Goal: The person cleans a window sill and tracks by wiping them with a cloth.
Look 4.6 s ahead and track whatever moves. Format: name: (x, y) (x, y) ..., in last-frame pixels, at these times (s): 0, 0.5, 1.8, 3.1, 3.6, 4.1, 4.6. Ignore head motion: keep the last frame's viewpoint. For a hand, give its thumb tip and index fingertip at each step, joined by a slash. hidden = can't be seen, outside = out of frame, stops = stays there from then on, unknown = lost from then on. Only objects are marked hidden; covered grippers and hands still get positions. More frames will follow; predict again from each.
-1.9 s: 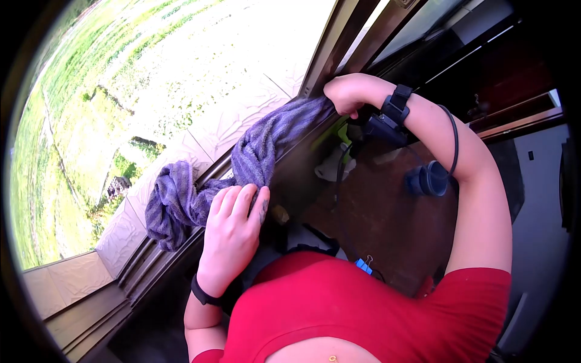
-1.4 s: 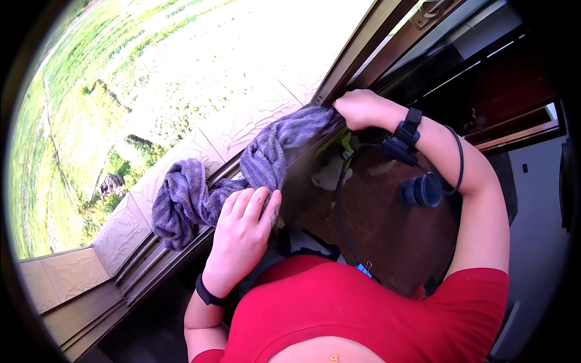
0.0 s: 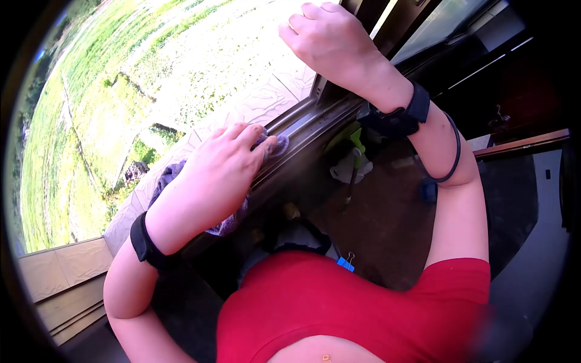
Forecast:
purple striped cloth: (222, 195) (233, 185) (221, 202) (232, 189) (227, 200) (230, 201) (219, 221)
left hand: (245, 169)/(272, 139) (293, 92)/(295, 77) (258, 148)/(277, 137) (297, 112)/(316, 102) (315, 121)/(312, 106) (288, 118)/(294, 112) (243, 175)/(250, 154)
right hand: (299, 39)/(298, 39) (292, 41)/(293, 41) (299, 44)/(304, 46) (301, 40)/(304, 43) (295, 43)/(299, 46) (294, 38)/(297, 42) (287, 37)/(289, 41)

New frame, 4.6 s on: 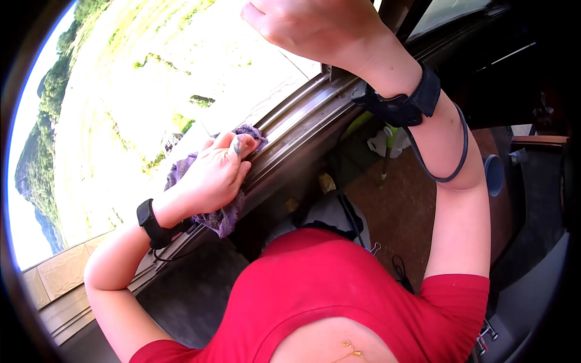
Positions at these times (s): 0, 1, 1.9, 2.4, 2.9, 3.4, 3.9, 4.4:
purple striped cloth: (220, 211) (221, 192) (215, 192) (224, 200) (221, 201) (214, 195) (218, 188) (220, 202)
left hand: (244, 164)/(252, 141) (307, 95)/(314, 85) (292, 105)/(305, 88) (280, 131)/(287, 109) (280, 125)/(297, 99) (290, 112)/(314, 90) (304, 95)/(328, 83) (253, 140)/(270, 126)
right hand: (256, 15)/(260, 18) (263, 30)/(271, 30) (263, 30)/(269, 30) (271, 27)/(277, 29) (261, 23)/(267, 25) (264, 32)/(269, 32) (278, 20)/(279, 22) (279, 22)/(282, 26)

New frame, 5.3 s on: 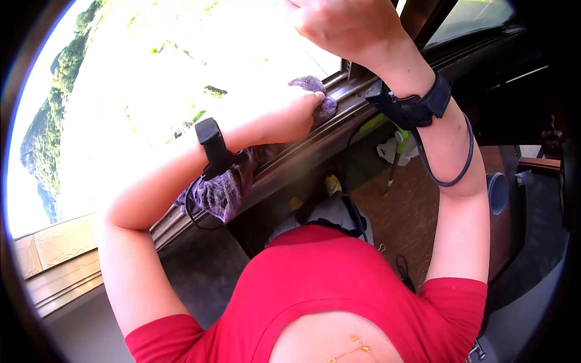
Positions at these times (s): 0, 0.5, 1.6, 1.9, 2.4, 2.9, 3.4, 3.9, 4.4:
purple striped cloth: (225, 186) (229, 200) (205, 180) (202, 183) (205, 180) (198, 183) (197, 183) stops
left hand: (303, 108)/(312, 99) (238, 166)/(244, 156) (179, 211)/(175, 207) (168, 211)/(167, 204) (191, 214)/(185, 196) (200, 208)/(195, 196) (178, 214)/(176, 209) (160, 230)/(160, 230) (164, 227)/(164, 226)
right hand: (299, 17)/(306, 18) (303, 7)/(306, 10) (244, 182)/(241, 166) (248, 167)/(247, 147) (252, 197)/(242, 150) (227, 199)/(223, 173) (237, 194)/(227, 168) (240, 191)/(232, 163) (245, 197)/(236, 158)

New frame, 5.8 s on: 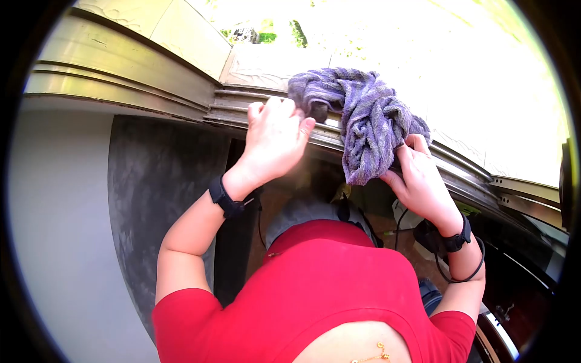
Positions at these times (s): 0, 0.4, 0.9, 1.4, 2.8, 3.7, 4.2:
purple striped cloth: (368, 116) (375, 118) (379, 122) (372, 122) (432, 57) (423, 78) (410, 99)
left hand: (311, 122)/(298, 119) (362, 140)/(346, 140) (318, 105)/(329, 87) (282, 116)/(284, 117) (422, 89)/(421, 77) outside (370, 138)/(361, 103)
right hand: (383, 175)/(397, 151) (391, 170)/(397, 142) (423, 157)/(422, 144) (409, 163)/(411, 151) (453, 77)/(436, 61) (531, 98)/(517, 84) (435, 160)/(445, 140)

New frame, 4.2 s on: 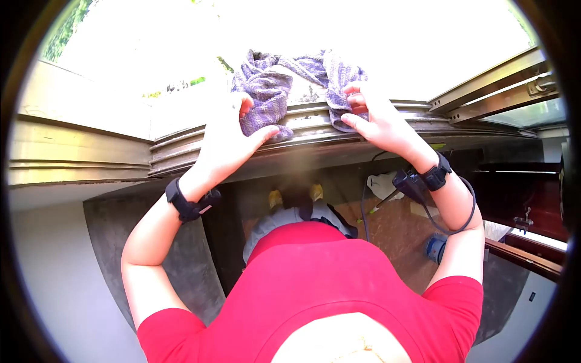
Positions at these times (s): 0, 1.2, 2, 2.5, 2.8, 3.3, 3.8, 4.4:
purple striped cloth: (290, 77) (284, 77) (292, 80) (278, 77) (266, 83) (272, 84) (289, 86) (289, 87)
left hand: (272, 129)/(251, 104) (254, 110)/(245, 100) (279, 128)/(271, 114) (226, 101)/(235, 87) (221, 109)/(221, 92) (238, 124)/(234, 119) (278, 122)/(270, 113) (275, 118)/(272, 108)
right hand: (344, 116)/(346, 94) (331, 113)/(331, 109) (312, 110)/(313, 109) (320, 104)/(319, 108) (320, 103)/(318, 106) (330, 108)/(330, 110) (319, 113)/(322, 111) (315, 112)/(306, 109)

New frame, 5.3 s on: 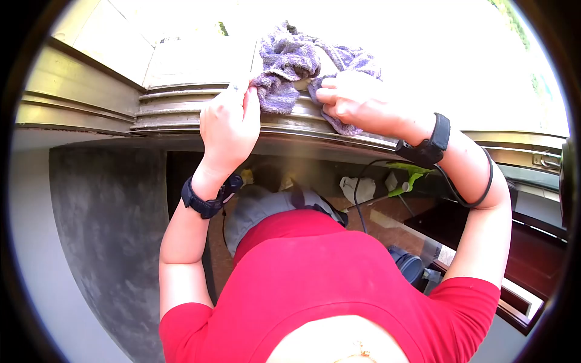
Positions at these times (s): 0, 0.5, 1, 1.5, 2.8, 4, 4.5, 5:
purple striped cloth: (304, 65) (309, 57) (307, 60) (305, 61) (307, 65) (297, 53) (295, 59) (297, 60)
right hand: (336, 111)/(342, 108) (388, 21)/(380, 10) (378, 66)/(363, 59) (347, 118)/(343, 109) (373, 122)/(364, 116) (433, 26)/(419, 12) (359, 113)/(343, 106) (345, 116)/(340, 111)

